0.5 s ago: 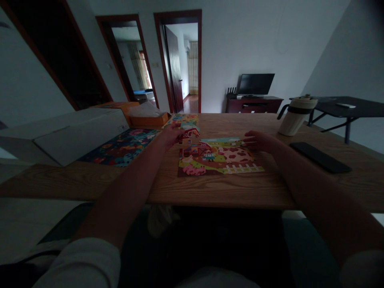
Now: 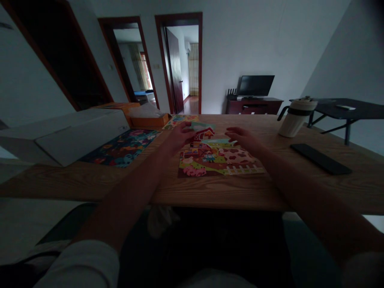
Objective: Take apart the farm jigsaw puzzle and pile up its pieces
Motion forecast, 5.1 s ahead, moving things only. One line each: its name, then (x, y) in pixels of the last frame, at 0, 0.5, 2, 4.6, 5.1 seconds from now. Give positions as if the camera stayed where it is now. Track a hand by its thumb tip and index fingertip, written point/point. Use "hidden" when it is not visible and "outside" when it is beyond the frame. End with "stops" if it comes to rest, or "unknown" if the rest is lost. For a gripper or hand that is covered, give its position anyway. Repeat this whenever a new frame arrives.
red barn roof puzzle pieces: (203, 131) (213, 136) (215, 142) (215, 144) (234, 137)
left hand: (197, 133)/(195, 126) (205, 140)/(204, 135) (214, 149)/(213, 141) (239, 188)/(254, 175) (189, 158)/(182, 155)
right hand: (227, 134)/(226, 132) (217, 137)/(221, 139) (211, 144)/(213, 144) (216, 149)/(217, 149) (232, 138)/(233, 139)

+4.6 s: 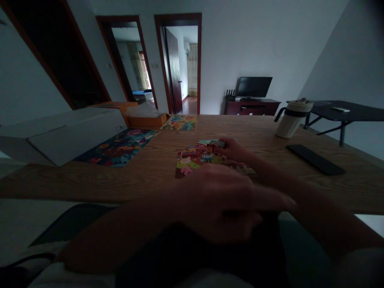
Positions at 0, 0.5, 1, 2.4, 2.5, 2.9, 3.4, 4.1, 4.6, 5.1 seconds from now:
farm jigsaw puzzle: (211, 158) (211, 158) (211, 158) (211, 158) (211, 158) (211, 158) (211, 158) (211, 158) (219, 160) (212, 160)
red barn roof puzzle pieces: (214, 144) (232, 138) (232, 139) (230, 138) (226, 139) (216, 140) (208, 143) (210, 146) (245, 134) hidden
red barn wall puzzle pieces: hidden (187, 152) (187, 151) (188, 146) (194, 138) (202, 140) (204, 144) hidden hidden hidden
pink cow puzzle pieces: hidden (237, 158) (237, 158) (237, 158) (237, 158) (237, 158) (237, 158) (237, 158) (237, 158) (229, 159)
left hand: (236, 188)/(251, 175) (187, 158)/(181, 155) (190, 150)/(184, 152) (191, 151)/(194, 143) (195, 146)/(197, 134) (206, 147)/(206, 144) (207, 151)/(204, 144) (208, 140)/(211, 139) (215, 163)/(214, 152) (205, 170)/(208, 155)
right hand: (214, 149)/(216, 149) (230, 138)/(231, 139) (229, 140)/(230, 141) (227, 139)/(228, 139) (224, 140)/(225, 140) (213, 143)/(213, 144) (210, 146)/(209, 149) (206, 149)/(205, 154) (245, 134)/(245, 135) unknown

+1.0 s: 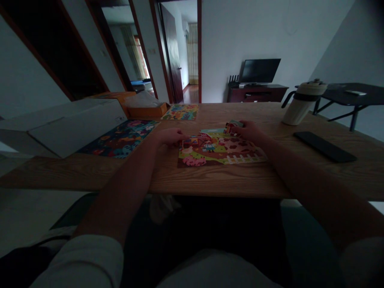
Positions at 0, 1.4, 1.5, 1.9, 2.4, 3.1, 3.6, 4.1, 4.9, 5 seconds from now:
red barn roof puzzle pieces: (234, 127) (232, 127) (228, 128) (218, 129) (209, 132) (211, 135) (248, 122) hidden hidden hidden
red barn wall puzzle pieces: (188, 142) (189, 136) (195, 128) (203, 130) (205, 134) hidden hidden hidden hidden hidden
light blue sky puzzle pieces: (214, 131) (214, 131) (214, 131) (214, 131) (214, 131) (214, 131) (214, 131) (219, 132) stops
pink cow puzzle pieces: (239, 147) (239, 147) (239, 147) (239, 147) (239, 147) (239, 147) (239, 147) (231, 148) (230, 154) (230, 154)
left hand: (192, 140)/(185, 142) (192, 141)/(195, 133) (196, 136)/(198, 123) (208, 137)/(208, 133) (209, 141)/(205, 133) (209, 129)/(212, 128) (217, 152)/(215, 142) (207, 160)/(210, 144) (201, 163)/(209, 147) (202, 163)/(209, 147)
right hand: (232, 129)/(233, 130) (229, 128)/(230, 128) (226, 129)/(227, 129) (215, 132)/(215, 133) (212, 135)/(211, 138) (207, 138)/(206, 143) (248, 122)/(248, 123) unknown

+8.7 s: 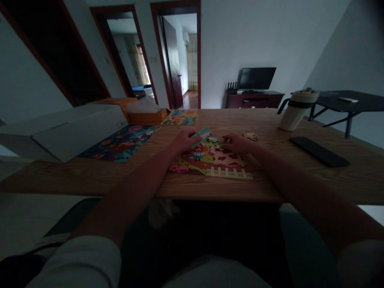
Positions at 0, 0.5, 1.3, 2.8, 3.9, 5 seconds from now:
light blue sky puzzle pieces: (202, 134) (202, 134) (204, 140) (210, 138) (222, 130) (247, 134)
left hand: (202, 138)/(199, 140) (202, 138)/(199, 141) (208, 148)/(208, 140) (197, 133)/(197, 131) (206, 140)/(205, 132) (202, 164)/(207, 149)
right hand: (221, 148)/(221, 143) (222, 150)/(224, 140) (214, 144)/(214, 134) (216, 142)/(216, 134) (223, 139)/(221, 129) (218, 146)/(227, 152)

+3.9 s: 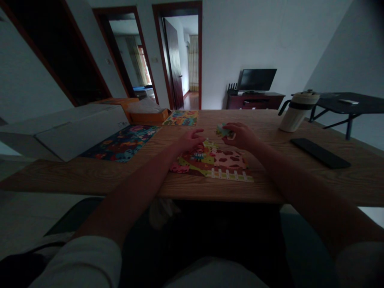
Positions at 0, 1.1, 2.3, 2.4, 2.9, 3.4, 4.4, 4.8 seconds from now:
farm jigsaw puzzle: (211, 161) (210, 160) (209, 161) (209, 161) (199, 156) stops
light blue sky puzzle pieces: (224, 131) (249, 135) stops
pink cow puzzle pieces: (230, 160) (230, 160) (231, 159) (232, 159) (229, 146) (225, 140) (225, 137) (224, 140)
left hand: (207, 141)/(206, 133) (203, 165)/(208, 150) (202, 164)/(208, 152) (202, 164)/(208, 152) (199, 158)/(203, 147) (215, 150)/(215, 136) (205, 139)/(202, 136) (202, 132)/(198, 129)
right hand: (224, 140)/(222, 129) (219, 147)/(227, 152) (231, 154)/(224, 151) (232, 155)/(224, 151) (231, 140)/(230, 135) (221, 131)/(223, 129) (220, 131)/(224, 129) (221, 135)/(222, 132)

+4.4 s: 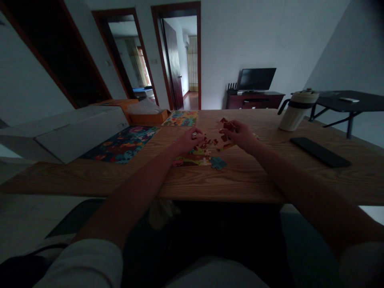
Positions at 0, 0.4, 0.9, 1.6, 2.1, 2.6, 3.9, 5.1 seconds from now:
pink cow puzzle pieces: (224, 137) (223, 140) (215, 142) (215, 146) (213, 138) (231, 137) (235, 140) hidden
left hand: (204, 139)/(202, 137) (202, 132)/(197, 129) (204, 129)/(199, 125) (205, 135)/(203, 131) (211, 138)/(211, 136) (205, 141)/(205, 135) (196, 148)/(195, 148) (194, 144)/(195, 141)
right hand: (219, 131)/(224, 129) (220, 136)/(221, 132) (218, 139)/(213, 128) (220, 140)/(213, 139) (216, 134)/(214, 130) (227, 135)/(226, 126) (234, 138)/(233, 131) (221, 137)/(220, 135)

